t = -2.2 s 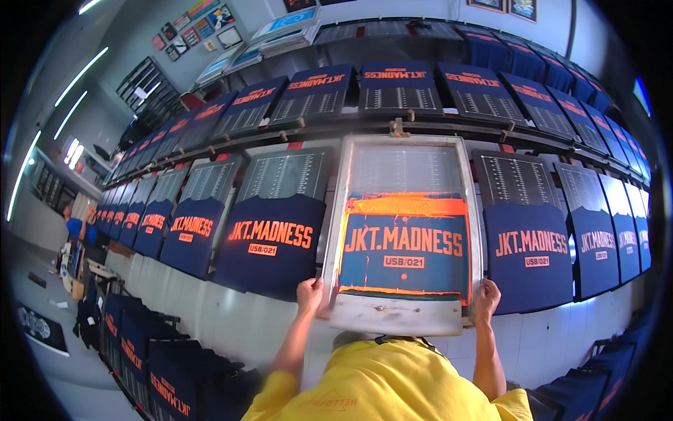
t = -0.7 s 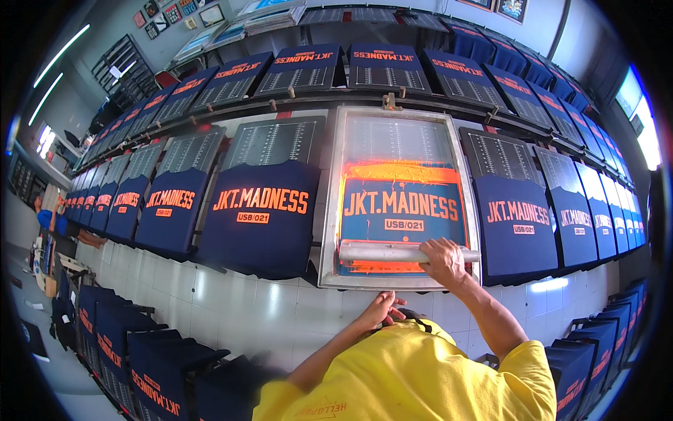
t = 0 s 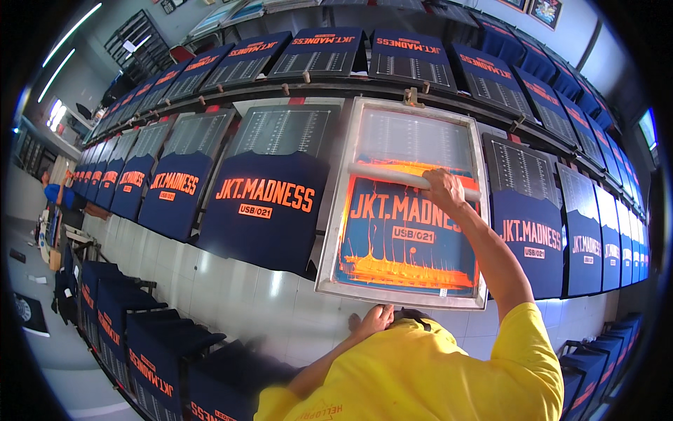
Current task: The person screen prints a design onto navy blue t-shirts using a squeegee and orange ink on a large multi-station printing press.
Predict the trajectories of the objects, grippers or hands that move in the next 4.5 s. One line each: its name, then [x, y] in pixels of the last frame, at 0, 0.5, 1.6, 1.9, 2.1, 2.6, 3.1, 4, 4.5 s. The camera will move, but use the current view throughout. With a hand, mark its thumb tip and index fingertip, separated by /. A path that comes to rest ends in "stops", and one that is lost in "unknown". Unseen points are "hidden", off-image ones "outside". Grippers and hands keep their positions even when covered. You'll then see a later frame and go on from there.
metal-handled squeegee: [413, 181] [412, 184] [429, 204] [426, 190] [426, 195] [417, 268] [424, 266] [417, 278] [416, 288]
right hand: [425, 190]/[426, 179] [422, 194]/[425, 185] [443, 216]/[445, 206] [438, 198]/[442, 191] [438, 203]/[441, 195] [431, 278]/[432, 270] [440, 276]/[444, 268] [430, 288]/[431, 282] [428, 297]/[429, 291]

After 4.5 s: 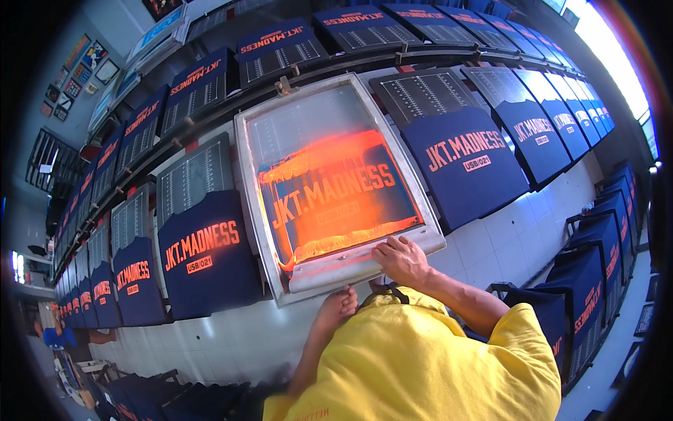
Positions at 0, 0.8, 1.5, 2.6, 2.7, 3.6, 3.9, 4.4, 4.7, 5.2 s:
metal-handled squeegee: [366, 260] [341, 195] [326, 168] [363, 266] [364, 267] [366, 253] [364, 252] [365, 254] [365, 256] [367, 260]
left hand: [351, 290]/[351, 293] [352, 287]/[359, 300] [346, 292]/[350, 308] [350, 287]/[357, 297] [351, 289]/[355, 296] [357, 295]/[361, 295] [310, 288]/[304, 269] [304, 287]/[305, 271] [305, 290]/[304, 271] [307, 293]/[307, 275]
right hand: [383, 262]/[380, 256] [359, 200]/[356, 189] [341, 168]/[337, 163] [385, 267]/[381, 258] [386, 267]/[382, 260] [384, 257]/[379, 250] [383, 254]/[373, 242] [420, 196]/[420, 184] [410, 159]/[408, 154] [409, 161]/[404, 155]

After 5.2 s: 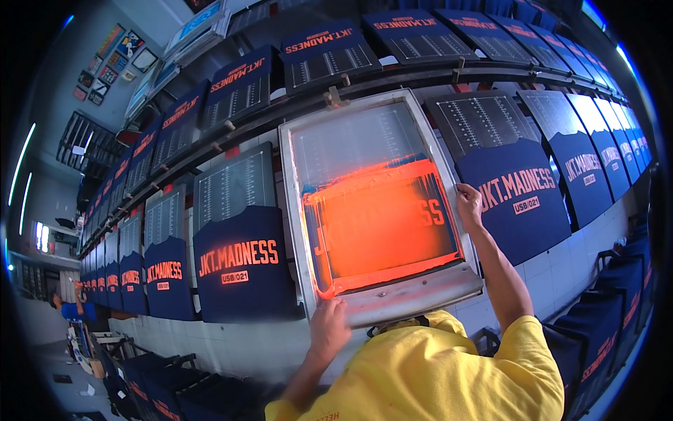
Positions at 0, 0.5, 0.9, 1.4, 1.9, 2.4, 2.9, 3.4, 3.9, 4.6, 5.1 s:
metal-handled squeegee: [406, 296] [402, 289] [400, 291] [400, 288] [386, 216] [372, 204] [387, 296] [378, 246] [365, 197] [373, 217] [392, 298]
left hand: [342, 321]/[344, 304] [337, 314]/[341, 302] [337, 311]/[342, 295] [335, 309]/[342, 294] [323, 240]/[328, 230] [308, 225]/[314, 215] [323, 312]/[328, 301] [314, 264]/[320, 253] [302, 215]/[310, 207] [299, 242]/[304, 228] [332, 314]/[336, 301]
right hand: [460, 193]/[455, 184] [459, 252]/[460, 232] [463, 286]/[461, 272] [462, 275]/[462, 271] [444, 203]/[443, 199] [437, 190]/[437, 184] [452, 286]/[449, 279] [441, 236]/[440, 231] [429, 183]/[428, 179] [452, 204]/[451, 195] [453, 294]/[452, 281]

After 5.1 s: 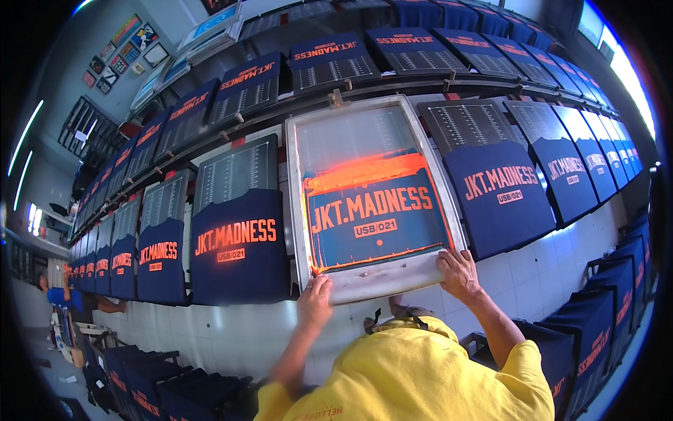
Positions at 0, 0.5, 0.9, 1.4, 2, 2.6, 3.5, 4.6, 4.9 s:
metal screen printing frame with orange ink: [370, 194] [370, 194] [369, 192] [366, 193] [365, 191] [422, 179] [495, 177] [488, 172] [488, 169]
metal-handled squeegee: [384, 278] [384, 283] [384, 286] [382, 290] [380, 285] [444, 276] [512, 255] [505, 246] [506, 248]
left hand: [324, 294]/[329, 281] [332, 306]/[320, 283] [297, 281]/[295, 280] [292, 279]/[294, 286] [288, 274]/[292, 280] [346, 272]/[345, 277] [444, 252]/[441, 264] [438, 242]/[435, 253] [440, 242]/[437, 255]
right hand: [442, 277]/[441, 262] [445, 273]/[450, 251] [462, 243]/[460, 238] [458, 241]/[457, 240] [457, 237]/[455, 232] [505, 222]/[502, 216] [553, 216]/[549, 210] [547, 206]/[544, 202] [546, 207]/[543, 203]

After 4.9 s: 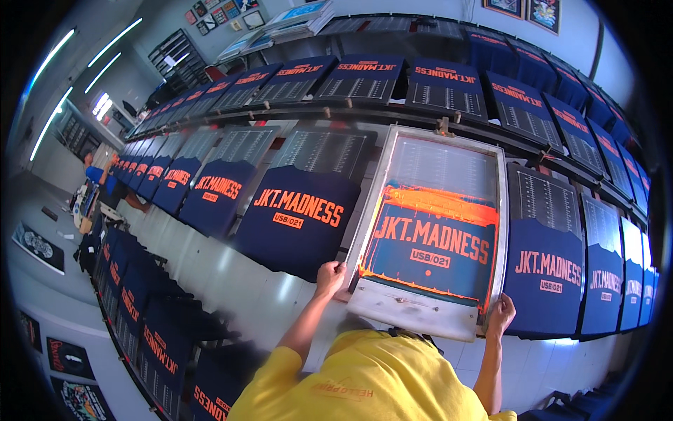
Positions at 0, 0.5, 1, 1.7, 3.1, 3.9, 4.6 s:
metal-handled squeegee: [413, 310] [412, 310] [415, 311] [442, 252] [425, 272] [447, 217] [434, 268]
left hand: [344, 263]/[339, 273] [344, 262]/[337, 270] [374, 327]/[376, 335] [405, 321]/[404, 336] [407, 322]/[400, 336] [404, 324]/[396, 338] [405, 323]/[395, 337]
right hand: [500, 300]/[501, 294] [499, 298]/[500, 292] [435, 336]/[436, 313] [457, 263]/[463, 255] [445, 283]/[447, 272] [461, 229]/[467, 219] [452, 282]/[455, 274]

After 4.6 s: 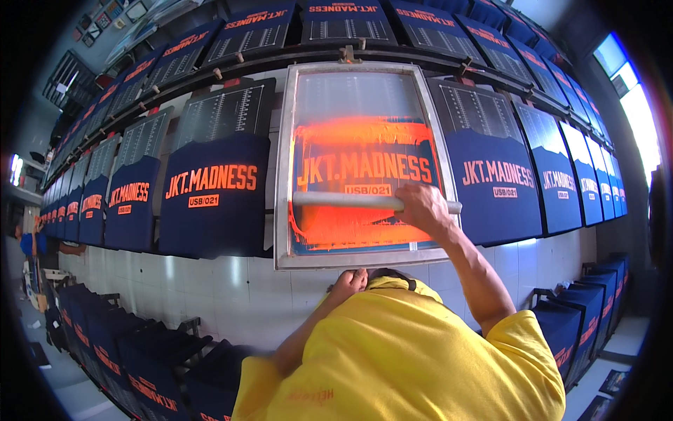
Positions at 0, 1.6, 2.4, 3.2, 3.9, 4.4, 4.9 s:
metal-handled squeegee: [376, 202] [379, 241] [378, 235] [378, 224] [372, 152] [365, 214] [366, 226]
left hand: [365, 269]/[359, 286] [360, 273]/[358, 278] [314, 247]/[319, 226] [312, 234]/[321, 221] [310, 156]/[317, 149] [296, 221]/[306, 209] [301, 232]/[307, 222]
right hand: [400, 212]/[401, 203] [404, 250]/[401, 240] [408, 243]/[403, 229] [436, 228]/[436, 219] [428, 152]/[427, 148] [429, 219]/[429, 213] [425, 232]/[424, 225]

